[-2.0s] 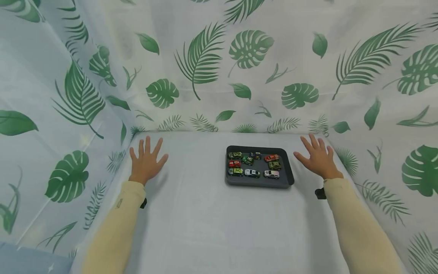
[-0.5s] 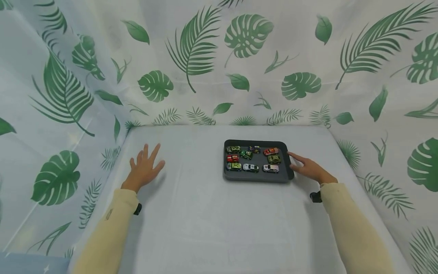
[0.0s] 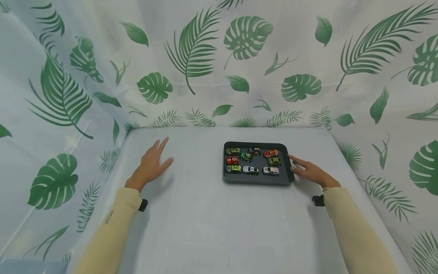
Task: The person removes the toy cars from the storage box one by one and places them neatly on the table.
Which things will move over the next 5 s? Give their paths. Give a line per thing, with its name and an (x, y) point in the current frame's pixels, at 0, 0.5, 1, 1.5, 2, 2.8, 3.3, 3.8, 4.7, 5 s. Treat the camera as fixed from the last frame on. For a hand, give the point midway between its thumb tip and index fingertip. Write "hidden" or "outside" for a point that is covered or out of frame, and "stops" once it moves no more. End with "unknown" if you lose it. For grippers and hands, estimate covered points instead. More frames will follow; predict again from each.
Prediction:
orange-red toy car: (271, 153) (271, 153) (271, 153) (271, 153) (271, 153) (275, 155) (274, 154) (272, 145) (216, 141) (213, 149)
left hand: (177, 148) (205, 128) (254, 124) (285, 133) (288, 148) (283, 155) (280, 155) (280, 145) (224, 142) (220, 151)

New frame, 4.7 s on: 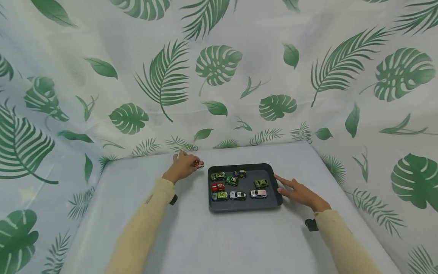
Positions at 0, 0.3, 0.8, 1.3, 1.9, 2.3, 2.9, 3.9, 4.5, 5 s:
orange-red toy car: (198, 164) (196, 173) (197, 178) stops
left hand: (207, 165) (204, 174) (206, 178) (207, 178) (208, 170) (213, 155) (235, 143) (265, 161) (273, 172) (276, 178)

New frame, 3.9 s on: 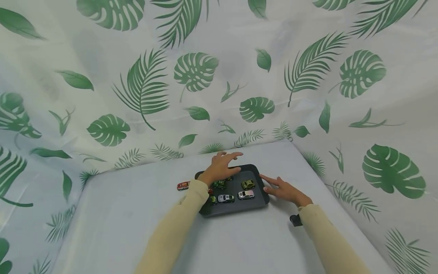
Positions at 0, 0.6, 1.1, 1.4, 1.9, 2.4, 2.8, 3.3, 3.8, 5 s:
olive green toy car: (248, 184) (248, 184) (249, 183) (249, 183) (249, 183) (244, 178) (235, 170) (212, 164) (191, 171) (184, 192)
left hand: (249, 161) (257, 172) (260, 177) (258, 181) (257, 182) (254, 177) (243, 170) (220, 164) (200, 170) (193, 190)

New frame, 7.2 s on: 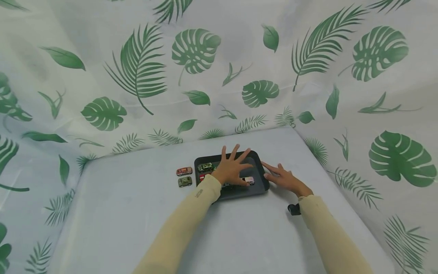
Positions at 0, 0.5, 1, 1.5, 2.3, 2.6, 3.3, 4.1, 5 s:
white and pink toy car: (247, 180) (247, 180) (247, 180) (245, 175) (214, 160) (203, 163) (185, 181) (185, 192) (187, 194)
left hand: (258, 175) (256, 179) (258, 179) (254, 175) (220, 163) (210, 165) (192, 182) (193, 192) (197, 174)

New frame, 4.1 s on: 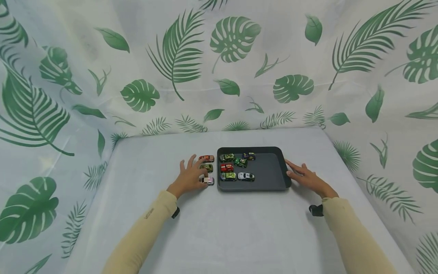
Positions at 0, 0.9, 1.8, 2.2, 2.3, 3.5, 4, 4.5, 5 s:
left hand: (215, 181) (221, 164) (254, 141) (266, 140) unknown

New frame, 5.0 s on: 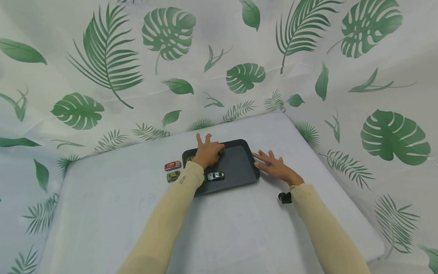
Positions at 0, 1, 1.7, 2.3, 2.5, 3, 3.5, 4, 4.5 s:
small black toy car: (220, 153) (221, 152) (213, 146) (171, 151) (160, 157) (153, 167) (153, 168) (149, 170) (149, 170)
left hand: (228, 152) (230, 151) (225, 145) (185, 149) (174, 154) (167, 163) (167, 163) (171, 159) (192, 147)

